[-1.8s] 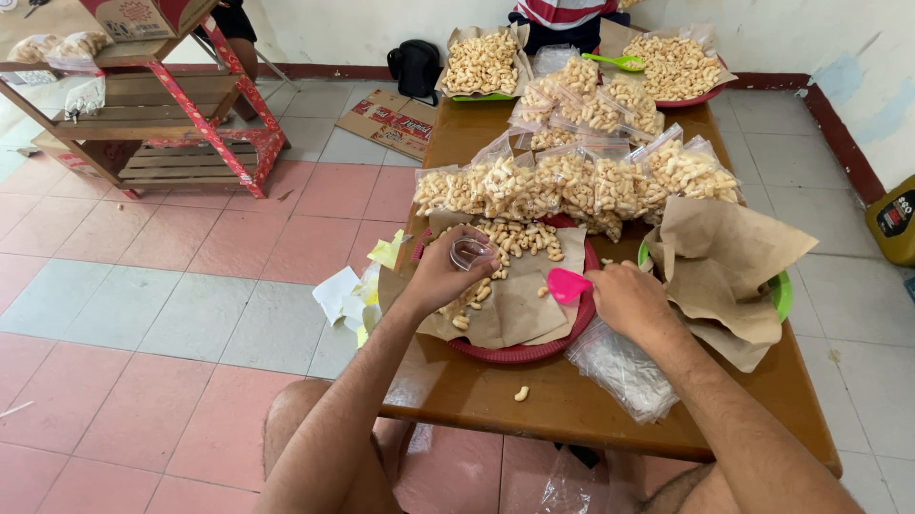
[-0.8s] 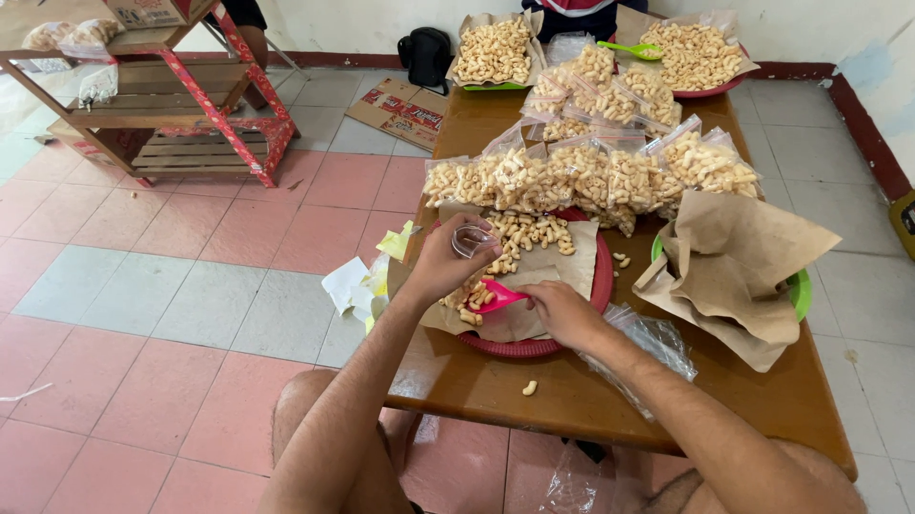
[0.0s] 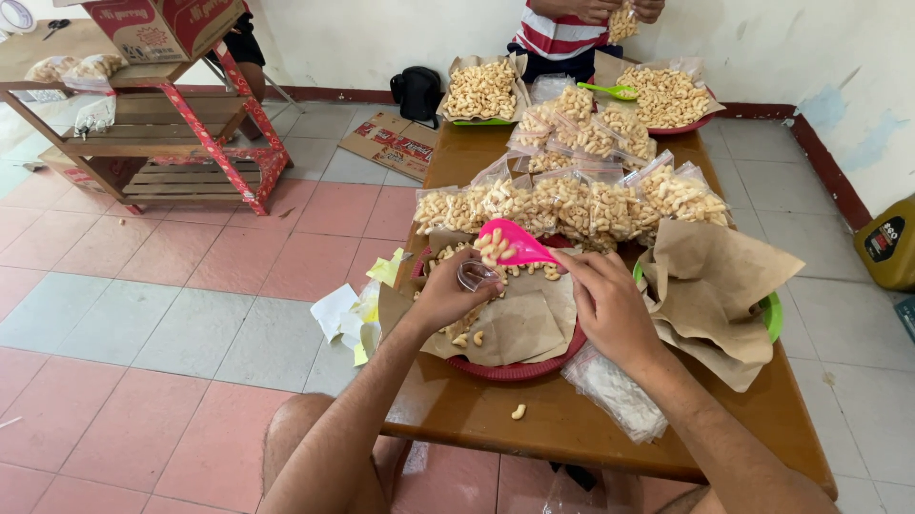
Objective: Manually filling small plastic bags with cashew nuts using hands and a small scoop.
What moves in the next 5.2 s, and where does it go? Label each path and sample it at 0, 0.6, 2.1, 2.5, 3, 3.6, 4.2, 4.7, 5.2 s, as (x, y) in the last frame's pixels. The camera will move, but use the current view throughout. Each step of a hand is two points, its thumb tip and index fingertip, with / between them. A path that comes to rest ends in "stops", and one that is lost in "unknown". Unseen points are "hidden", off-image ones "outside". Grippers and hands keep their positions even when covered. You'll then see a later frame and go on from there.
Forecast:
pink plastic scoop: (515, 244) (520, 235) (521, 242) (515, 243) (504, 248) (537, 299) (502, 294) (516, 241) (504, 244)
clear zip bag of cashews: (476, 283) (475, 284) (465, 278) (478, 286) (475, 287) (443, 274) (444, 276) (475, 285) (476, 285)
left hand: (503, 293)/(490, 267) (503, 288)/(494, 265) (492, 286)/(483, 263) (503, 295)/(494, 270) (512, 292)/(496, 269) (464, 243)/(455, 226) (472, 261)/(460, 239) (503, 293)/(491, 266) (509, 289)/(494, 264)
right hand: (577, 278)/(551, 257) (583, 269)/(557, 247) (584, 272)/(562, 254) (579, 274)/(555, 253) (567, 281)/(544, 256) (567, 312)/(559, 305) (550, 305)/(526, 299) (578, 273)/(553, 252) (572, 277)/(546, 253)

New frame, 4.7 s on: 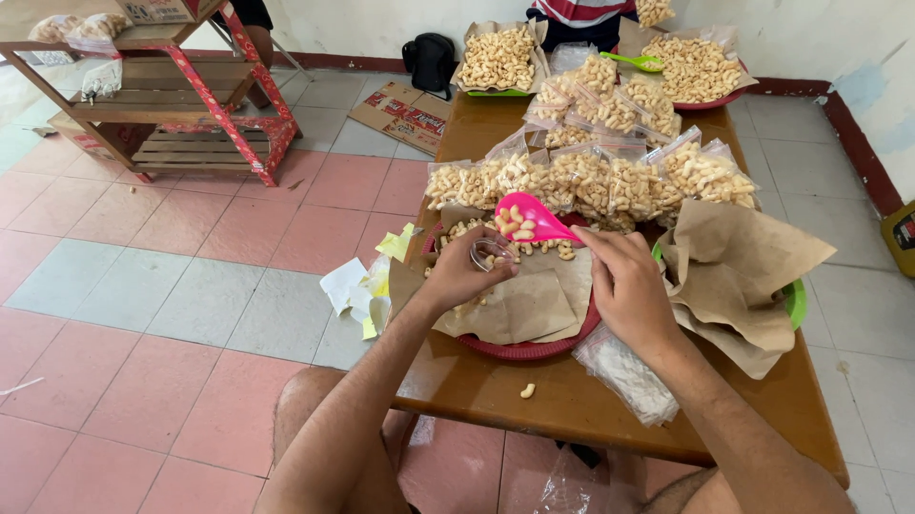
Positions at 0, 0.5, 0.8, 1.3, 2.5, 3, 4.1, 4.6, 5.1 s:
pink plastic scoop: (532, 220) (521, 221) (549, 212) (571, 252) (567, 216) (556, 250) (504, 288) (529, 243) (535, 214)
clear zip bag of cashews: (488, 264) (489, 265) (487, 260) (477, 259) (489, 262) (472, 256) (469, 254) (466, 259) (488, 263)
left hand: (516, 273)/(504, 245) (522, 269)/(508, 243) (518, 264)/(505, 234) (511, 258)/(497, 231) (517, 265)/(509, 239) (506, 245)/(494, 220) (503, 247)/(489, 223) (497, 256)/(485, 231) (520, 264)/(508, 239)
right hand: (596, 255)/(571, 232) (589, 259)/(564, 233) (610, 246)/(590, 217) (597, 277)/(586, 281) (617, 250)/(598, 233) (586, 276)/(572, 275) (535, 307)/(521, 300) (584, 273)/(563, 258) (592, 263)/(571, 236)

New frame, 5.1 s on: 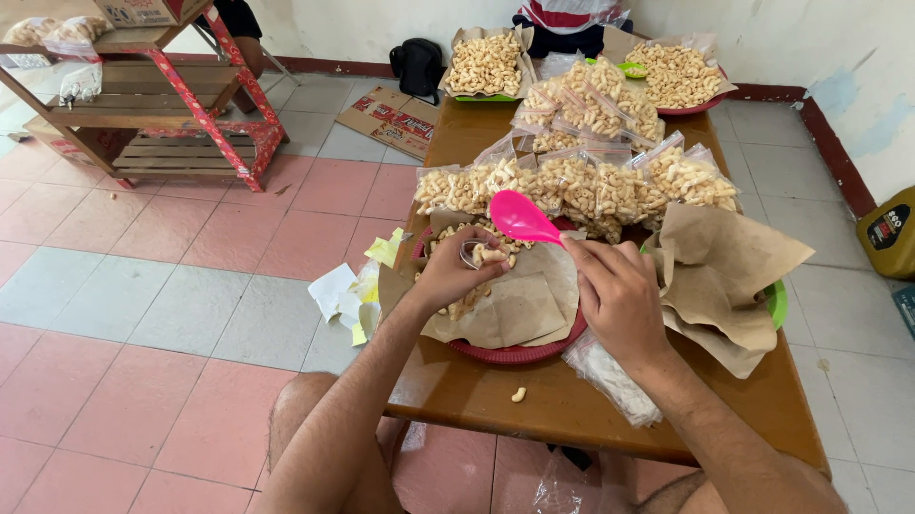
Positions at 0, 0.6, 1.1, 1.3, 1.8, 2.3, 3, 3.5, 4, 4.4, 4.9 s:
pink plastic scoop: (523, 218) (488, 312) (510, 262) (518, 235) (524, 215) (559, 286) (614, 308) stops
clear zip bag of cashews: (478, 267) (457, 256) (451, 257) (456, 261) (479, 269) (481, 268) (504, 280) (518, 263) (521, 269) (525, 277) (518, 292)
left hand: (509, 268)/(497, 243) (484, 233)/(472, 211) (479, 238)/(466, 216) (485, 253)/(473, 229) (509, 268)/(501, 240) (508, 258)/(501, 230) (531, 291)/(531, 230) (524, 269)/(520, 237) (521, 269)/(514, 242) (525, 267)/(520, 254) (511, 259)/(480, 245)
right hand: (580, 267)/(559, 240) (525, 313)/(509, 314) (548, 280)/(529, 271) (567, 266)/(550, 248) (579, 256)/(559, 233) (595, 299)/(581, 294) (500, 324)/(501, 283) (507, 304)/(515, 283) (522, 271)/(518, 267) (529, 266)/(520, 277) (532, 268)/(523, 278)

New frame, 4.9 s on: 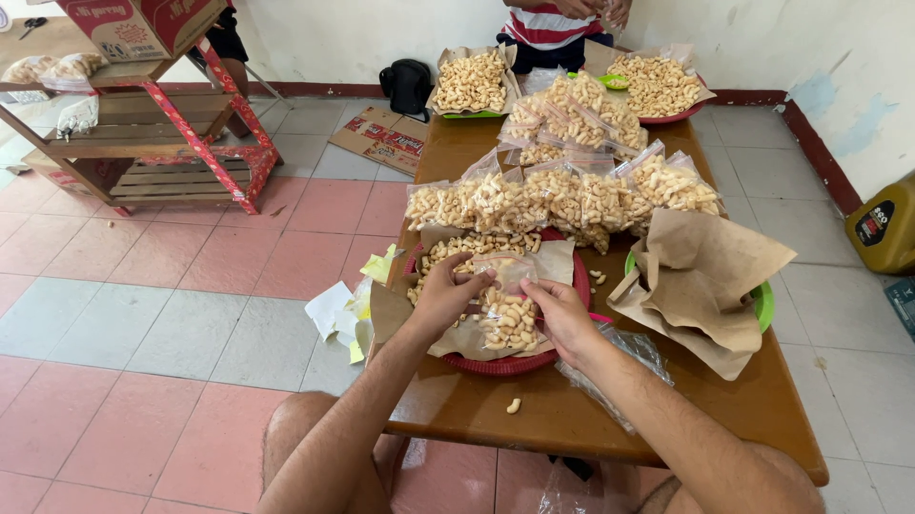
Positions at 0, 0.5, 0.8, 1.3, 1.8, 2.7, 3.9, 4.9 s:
clear zip bag of cashews: (508, 304) (506, 302) (503, 292) (500, 291) (504, 289) (519, 313) (546, 180) (544, 193)
left hand: (498, 272)/(469, 260) (492, 268)/(476, 251) (480, 255)/(477, 254) (495, 269)/(495, 266) (492, 262)/(494, 258) (510, 274)/(512, 272) (448, 255)/(439, 240) (444, 284)/(429, 271)
right hand: (520, 280)/(512, 290) (522, 280)/(514, 282) (525, 277)/(517, 277) (523, 278)/(525, 259) (535, 271)/(541, 271) (533, 281)/(536, 282) (554, 198)/(577, 182) (605, 304)/(599, 286)

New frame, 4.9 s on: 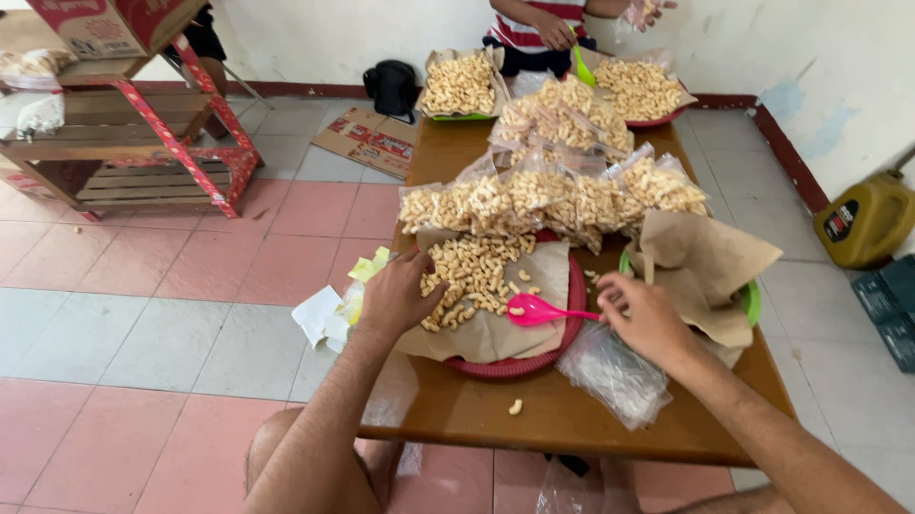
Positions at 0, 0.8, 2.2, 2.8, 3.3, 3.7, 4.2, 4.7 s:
empty clear zip bag: hidden hidden (586, 317) (548, 314) (547, 305) (535, 305) (521, 294) (545, 314)
empty clear zip bag: hidden hidden (591, 324) (562, 320) (567, 321) (573, 326) (613, 362) hidden
left hand: (444, 289)/(428, 276) (462, 303)/(447, 292) (518, 317)/(504, 305) (542, 296)/(537, 285) (542, 294)/(536, 289) (534, 289)/(522, 286) (520, 288)/(510, 282) (547, 314)/(528, 304)
right hand: (603, 305)/(596, 287) (613, 380)/(622, 337) (633, 349)/(616, 338) (567, 327)/(565, 319) (593, 310)/(600, 304) (589, 325)/(591, 322) (639, 349)/(639, 329) (563, 335)/(558, 304)

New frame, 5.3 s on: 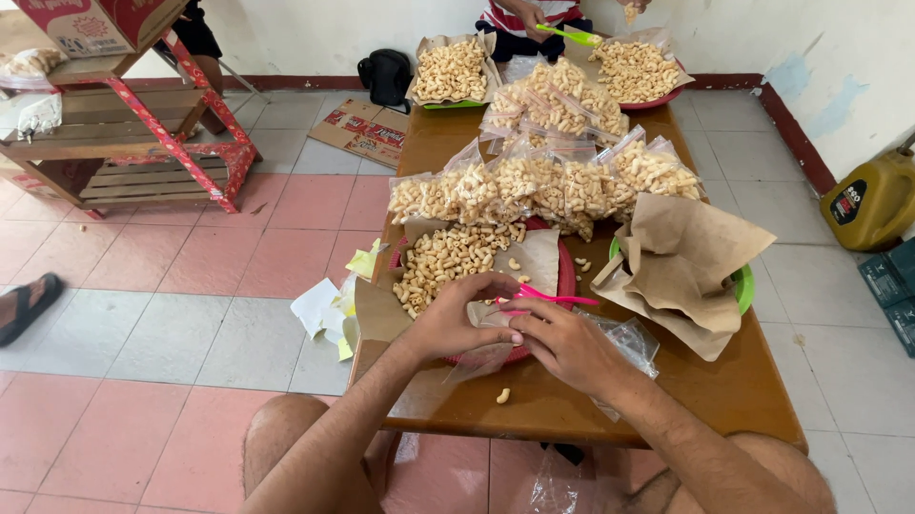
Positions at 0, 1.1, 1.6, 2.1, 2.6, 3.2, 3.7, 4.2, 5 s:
empty clear zip bag: (489, 340) (482, 334) (470, 310) (464, 298) stops
left hand: (521, 340)/(520, 283) (486, 382)/(487, 325) (476, 338)/(467, 311) (474, 320)/(467, 285) stops
right hand: (520, 335)/(514, 329) (513, 360)/(507, 362) (576, 318)/(566, 301) (569, 308)/(568, 298) (579, 313)/(573, 303) (576, 299)/(577, 308) stops

